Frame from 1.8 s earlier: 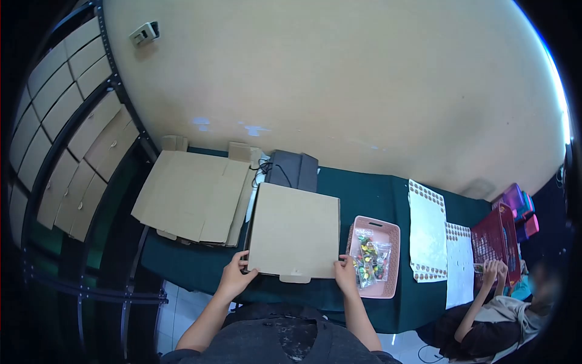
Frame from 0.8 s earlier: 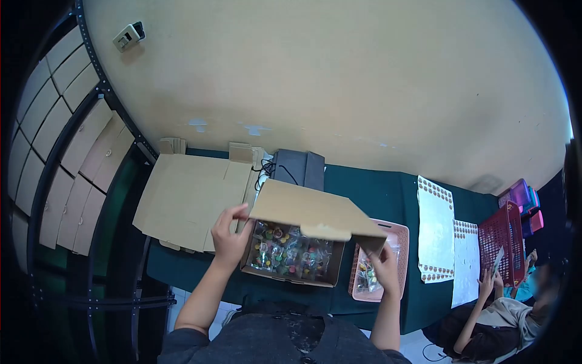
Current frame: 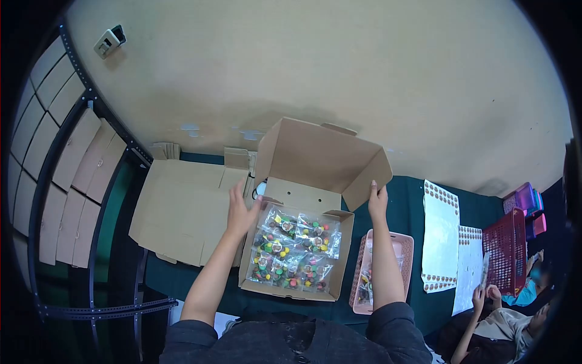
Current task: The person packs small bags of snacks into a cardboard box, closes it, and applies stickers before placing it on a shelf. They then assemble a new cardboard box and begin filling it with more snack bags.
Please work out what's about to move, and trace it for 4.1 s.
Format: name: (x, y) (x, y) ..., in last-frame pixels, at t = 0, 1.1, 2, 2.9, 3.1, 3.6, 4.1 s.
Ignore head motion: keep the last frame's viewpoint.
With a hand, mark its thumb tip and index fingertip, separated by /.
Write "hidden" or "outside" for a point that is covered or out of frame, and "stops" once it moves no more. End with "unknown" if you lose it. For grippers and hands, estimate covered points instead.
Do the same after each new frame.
cardboard box with hinged lid: (298, 235) (297, 249) stops
clear bag of colorful snacks: hidden hidden (361, 242) (304, 264) (308, 269) (319, 239) (317, 241)
left hand: (259, 199)/(243, 180) (271, 277)/(284, 252) (272, 254)/(290, 227) (303, 271)/(306, 260) (304, 274)/(309, 258) (303, 257)/(307, 237) (277, 256)/(285, 229)
right hand: (375, 182)/(376, 178) (331, 250)/(333, 236) (360, 251)/(361, 246) (333, 261)/(345, 241) (330, 263)/(329, 257) (339, 244)/(346, 230) (314, 254)/(307, 237)

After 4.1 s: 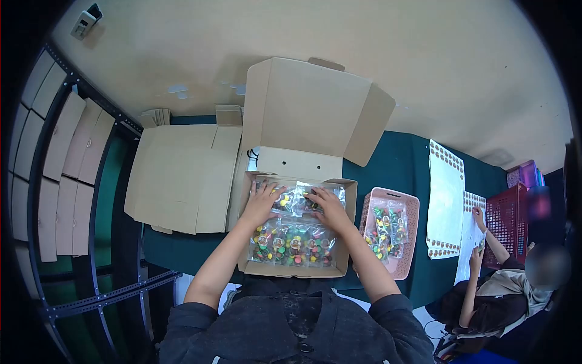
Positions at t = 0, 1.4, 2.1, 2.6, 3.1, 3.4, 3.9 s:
clear bag of colorful snacks: (318, 200) (321, 214) stops
clear bag of colorful snacks: hidden (369, 212) (296, 258) (307, 263) (300, 264) (307, 270) (296, 285)
left hand: (277, 217)/(284, 187) (303, 252)/(305, 233) (290, 261)/(293, 245) (306, 282)/(299, 249) (300, 276)/(297, 248) (284, 268)/(299, 254) (292, 282)/(296, 279)
right hand: (316, 214)/(308, 195) (370, 242)/(375, 232) (303, 262)/(295, 248) (311, 268)/(304, 253) (308, 270)/(302, 255) (324, 265)/(313, 248) (318, 283)/(311, 277)

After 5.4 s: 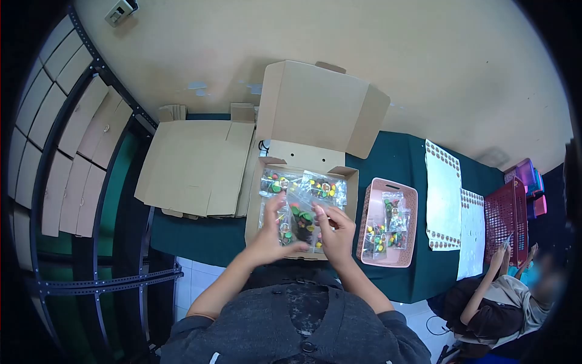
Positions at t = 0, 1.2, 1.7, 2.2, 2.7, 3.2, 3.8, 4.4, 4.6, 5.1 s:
clear bag of colorful snacks: hidden (397, 234) (393, 231) (306, 208) (300, 231) (304, 228) (307, 234) (303, 238) (309, 244) (293, 257)
left hand: (302, 239)/(283, 196) (284, 243)/(285, 222) (283, 242)/(285, 218) (309, 225)/(301, 198) (298, 228)/(295, 214) (300, 232)/(297, 213) (311, 247)/(304, 218) (291, 229)/(299, 220) (306, 243)/(310, 231) (288, 234)/(291, 237)
right hand: (318, 212)/(312, 209) (351, 218)/(353, 219) (379, 238)/(388, 234) (305, 224)/(309, 204) (301, 230)/(297, 218) (312, 225)/(304, 217) (312, 225)/(303, 221) (314, 231)/(304, 225) (321, 224)/(318, 214) (311, 243)/(306, 239)

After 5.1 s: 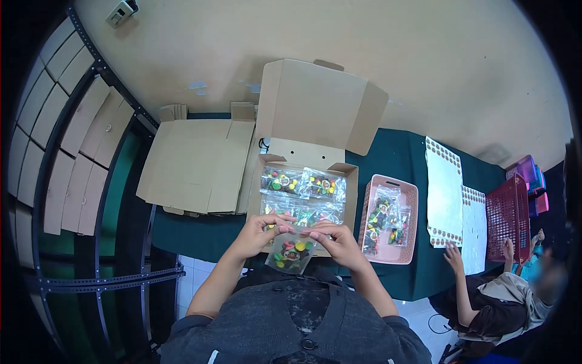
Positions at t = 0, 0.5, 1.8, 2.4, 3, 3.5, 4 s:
clear bag of colorful snacks: (291, 251) (301, 225) (296, 215) (276, 220) stops
clear bag of colorful snacks: (379, 211) (379, 211) (379, 211) (379, 211) (379, 211) (384, 208) (325, 186)
left hand: (287, 229)/(290, 232) (308, 236)/(303, 214) (306, 227)/(295, 203) (273, 232)/(264, 212) (264, 227)/(258, 207) (269, 218)/(262, 200) (278, 198)/(296, 197)
right hand: (310, 238)/(305, 234) (304, 223)/(310, 209) (324, 210)/(321, 203) (308, 229)/(311, 230) (314, 225)/(321, 226) (372, 218)/(391, 214) (313, 216)/(322, 206)

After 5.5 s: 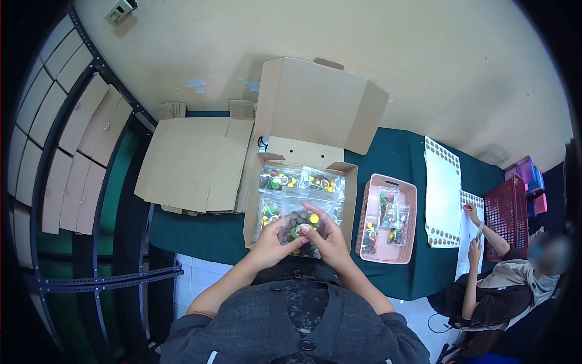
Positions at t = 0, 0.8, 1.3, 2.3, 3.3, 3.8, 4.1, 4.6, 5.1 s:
clear bag of colorful snacks: (301, 227) (298, 229) (307, 231) (301, 227) (318, 248) (329, 226) (326, 223) (328, 204) (328, 204)
left hand: (305, 241)/(305, 218) (293, 224)/(298, 216) (306, 248)/(307, 226) (308, 238)/(303, 210) (304, 230)/(312, 232) (284, 231)/(284, 218) (283, 231)/(284, 220) (251, 148)/(238, 135) (250, 121)/(252, 123)
right hand: (308, 225)/(303, 205) (306, 225)/(303, 203) (317, 220)/(316, 208) (310, 228)/(311, 207) (302, 237)/(295, 231) (340, 220)/(343, 216) (339, 231)/(344, 226) (365, 160)/(378, 154) (374, 138)/(373, 140)

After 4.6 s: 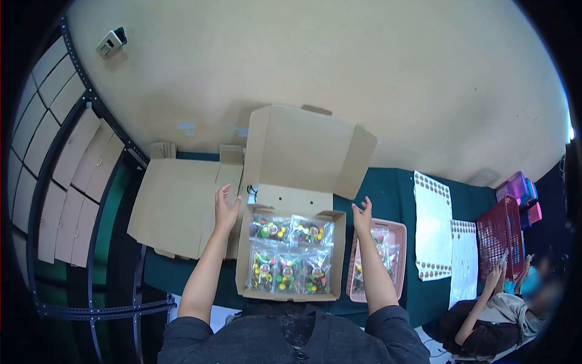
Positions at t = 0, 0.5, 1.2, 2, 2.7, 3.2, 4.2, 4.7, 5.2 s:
cardboard box with hinged lid: (291, 237) (292, 234) (294, 254) (290, 244) (288, 239) (290, 247) (290, 238) (289, 235) (286, 234)
left hand: (240, 199)/(228, 185) (239, 172)/(241, 173) (244, 248)/(244, 238) (252, 255)/(248, 244) (236, 256)/(232, 243) (196, 256)/(205, 250) (271, 225)/(274, 199) (254, 302)/(258, 298) (242, 267)/(234, 255)
right hand: (353, 205)/(366, 197) (362, 185)/(361, 186) (340, 257)/(345, 248) (328, 255)/(338, 239) (309, 287)/(299, 265) (337, 220)/(328, 209) (333, 212)/(324, 201) (312, 278)/(295, 265) (301, 289)/(287, 268)

